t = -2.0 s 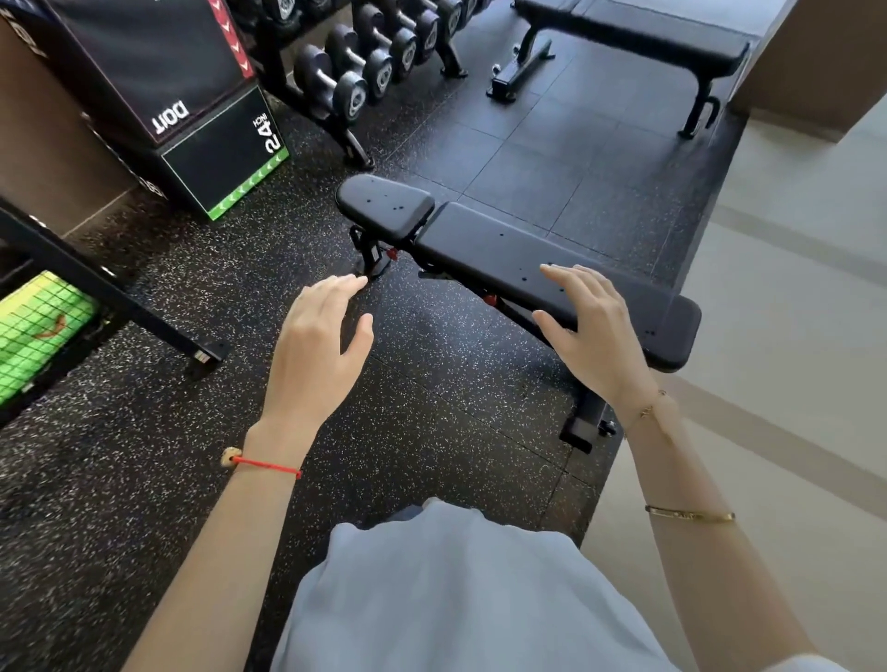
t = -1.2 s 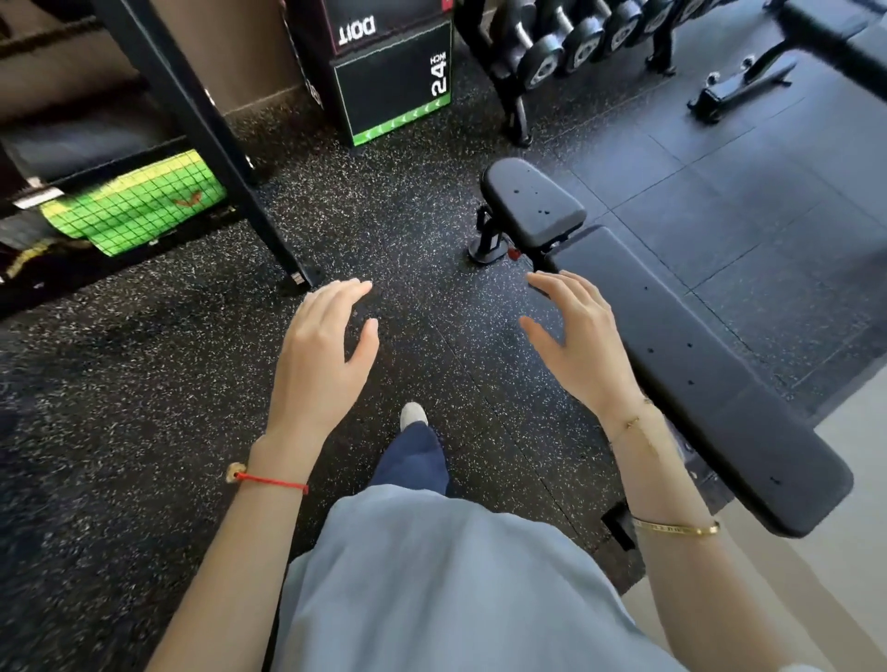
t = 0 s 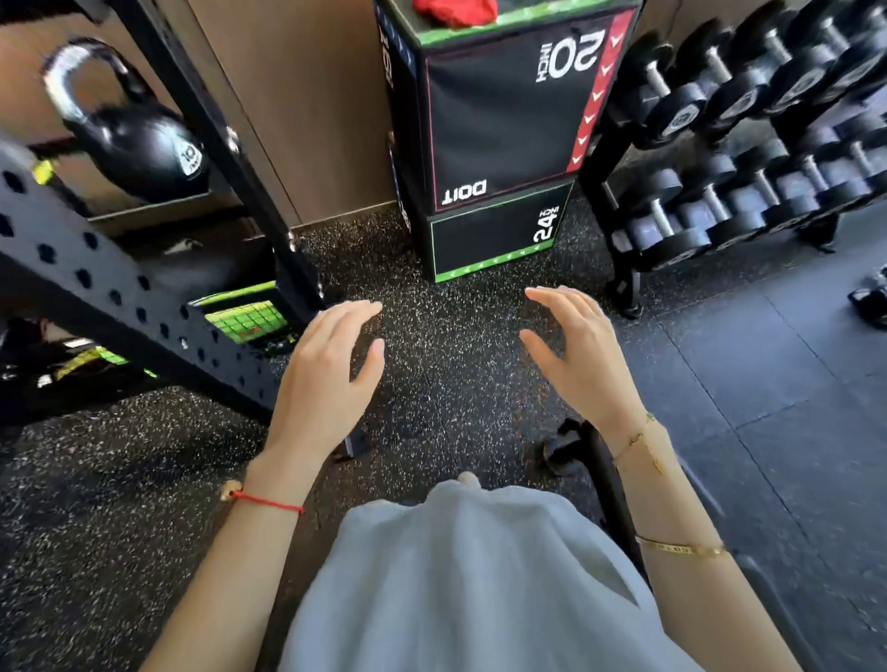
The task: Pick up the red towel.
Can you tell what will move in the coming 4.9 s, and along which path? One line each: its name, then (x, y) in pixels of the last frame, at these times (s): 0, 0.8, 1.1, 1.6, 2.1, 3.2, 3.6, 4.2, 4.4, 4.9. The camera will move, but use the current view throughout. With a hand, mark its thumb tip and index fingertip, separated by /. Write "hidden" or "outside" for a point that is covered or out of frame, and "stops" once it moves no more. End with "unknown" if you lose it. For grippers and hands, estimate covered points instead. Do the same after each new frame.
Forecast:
red towel: (455, 10) (455, 10) (455, 10) (455, 10) (455, 10) (448, 8) outside outside outside (530, 28)
left hand: (374, 340)/(377, 304) (388, 69)/(390, 52) (405, 21)/(408, 5) outside outside (424, 23)/(421, 13) (425, 22)/(421, 14) (459, 4)/outside outside (483, 0)/outside
right hand: (526, 331)/(530, 292) (480, 72)/(483, 51) (482, 28)/(487, 9) outside outside outside outside outside outside (533, 17)/(547, 15)

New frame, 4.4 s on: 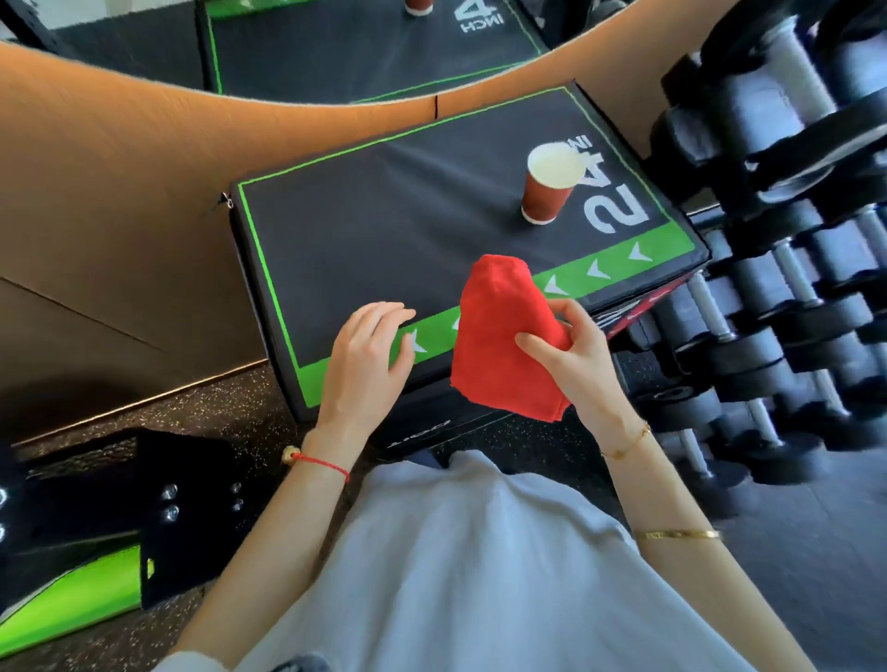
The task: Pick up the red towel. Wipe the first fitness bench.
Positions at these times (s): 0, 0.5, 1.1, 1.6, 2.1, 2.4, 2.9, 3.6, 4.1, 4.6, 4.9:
red towel: (507, 338) (507, 448) outside outside outside outside outside outside outside outside outside
left hand: (400, 336)/(404, 316) (416, 373)/(435, 362) (468, 585)/(490, 586) outside outside outside outside outside outside outside outside
right hand: (517, 338)/(531, 314) (513, 459)/(543, 450) outside outside outside outside outside outside outside outside outside

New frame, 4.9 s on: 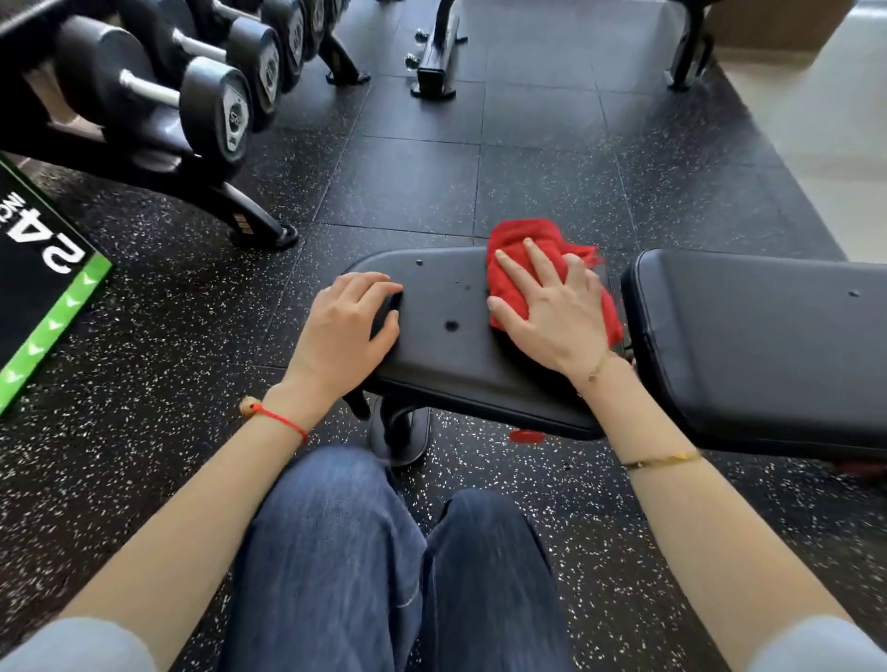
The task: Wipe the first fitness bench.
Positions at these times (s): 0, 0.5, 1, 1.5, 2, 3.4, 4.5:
red towel: (549, 281) (515, 273) (479, 270) (470, 282) (486, 283) (563, 275) (443, 276)
left hand: (389, 316)/(392, 292) (390, 314)/(391, 292) (377, 320)/(368, 290) (376, 325)/(367, 288) (379, 325)/(368, 287) (419, 314)/(422, 295) (367, 327)/(349, 297)
right hand: (494, 301)/(503, 256) (468, 287)/(465, 248) (436, 284)/(427, 247) (426, 299)/(416, 262) (440, 300)/(432, 264) (517, 279)/(512, 244) (401, 294)/(388, 259)

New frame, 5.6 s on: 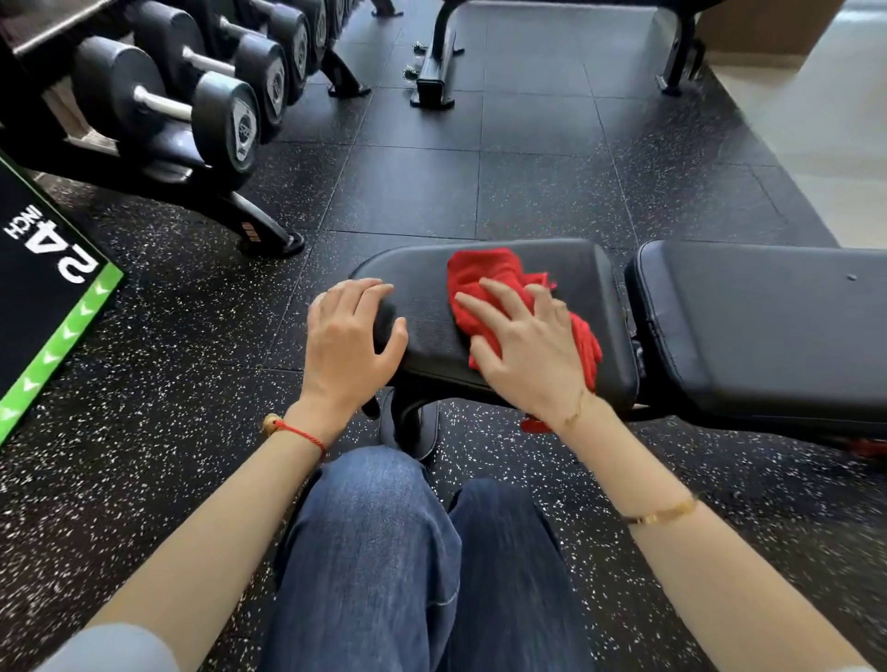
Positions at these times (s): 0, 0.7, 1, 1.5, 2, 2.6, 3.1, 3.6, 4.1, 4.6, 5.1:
red towel: (518, 316) (584, 318) (586, 265) (594, 292) (565, 328) (546, 319) (563, 264) (531, 271) (464, 303) (456, 319) (540, 309)
left hand: (397, 320)/(386, 292) (432, 312)/(429, 288) (433, 312)/(431, 288) (431, 314)/(430, 288) (429, 313)/(430, 287) (427, 313)/(430, 288) (429, 313)/(430, 288) (390, 328)/(382, 296) (330, 334)/(331, 308) (356, 325)/(356, 294) (430, 318)/(428, 296)
right hand: (479, 339)/(468, 297) (550, 344)/(539, 300) (546, 265)/(543, 234) (561, 301)/(553, 265) (533, 351)/(518, 309) (512, 344)/(495, 304) (523, 270)/(514, 239) (492, 284)/(481, 250) (437, 328)/(414, 297) (423, 352)/(403, 313) (499, 326)/(486, 288)

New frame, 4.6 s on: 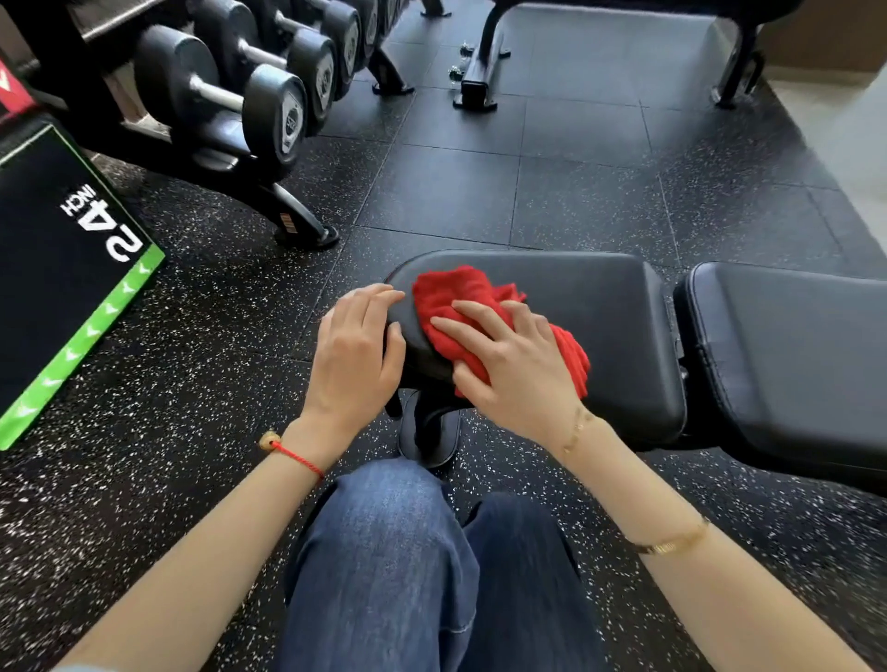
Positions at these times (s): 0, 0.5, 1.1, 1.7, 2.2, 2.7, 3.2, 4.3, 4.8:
red towel: (496, 331) (585, 327) (577, 319) (654, 315) (808, 360) (823, 370) (812, 372) (825, 353) (844, 317)
left hand: (392, 329)/(394, 297) (468, 327)/(467, 304) (475, 333)/(471, 306) (562, 337)/(563, 308) (649, 357)/(642, 334) (652, 359)/(644, 336) (643, 354)/(646, 330) (678, 367)/(661, 338) (771, 394)/(745, 353)
right hand: (459, 362)/(441, 320) (540, 341)/(529, 301) (532, 335)/(522, 296) (613, 328)/(604, 298) (749, 351)/(757, 314) (775, 370)/(774, 328) (767, 391)/(744, 344) (784, 374)/(758, 327) (797, 322)/(780, 284)

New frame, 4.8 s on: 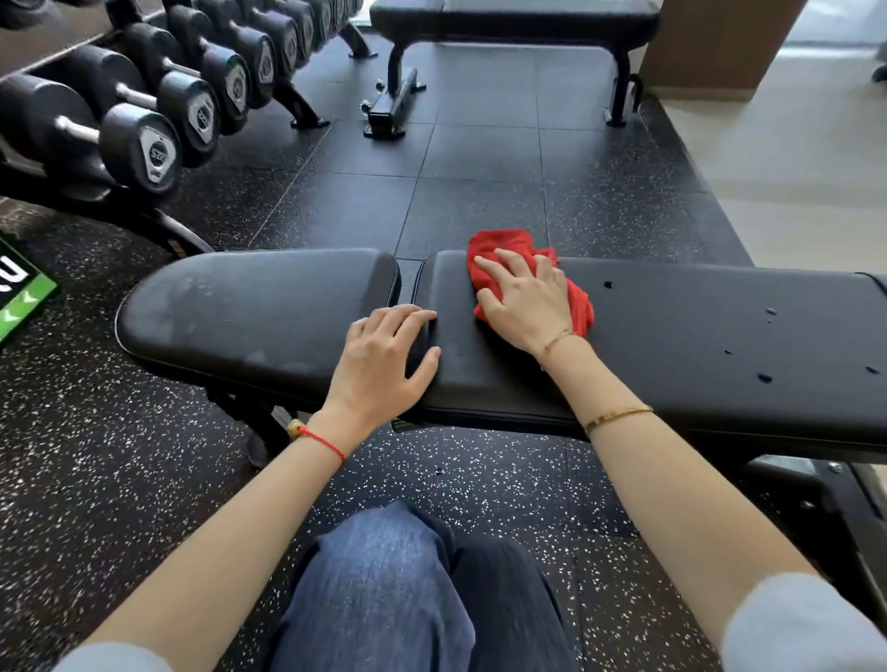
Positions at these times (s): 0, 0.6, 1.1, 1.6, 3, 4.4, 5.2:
red towel: (527, 283) (589, 281) (619, 292) (608, 329) (511, 330) (600, 311) (602, 313)
left hand: (433, 350)/(429, 318) (435, 350)/(429, 319) (437, 350)/(430, 318) (435, 350)/(430, 319) (373, 336)/(379, 321) (433, 342)/(428, 321) (490, 347)/(485, 328)
right hand: (483, 289)/(480, 258) (545, 279)/(544, 251) (580, 295)/(574, 264) (570, 342)/(557, 304) (486, 352)/(462, 315) (556, 320)/(551, 284) (555, 325)/(549, 288)

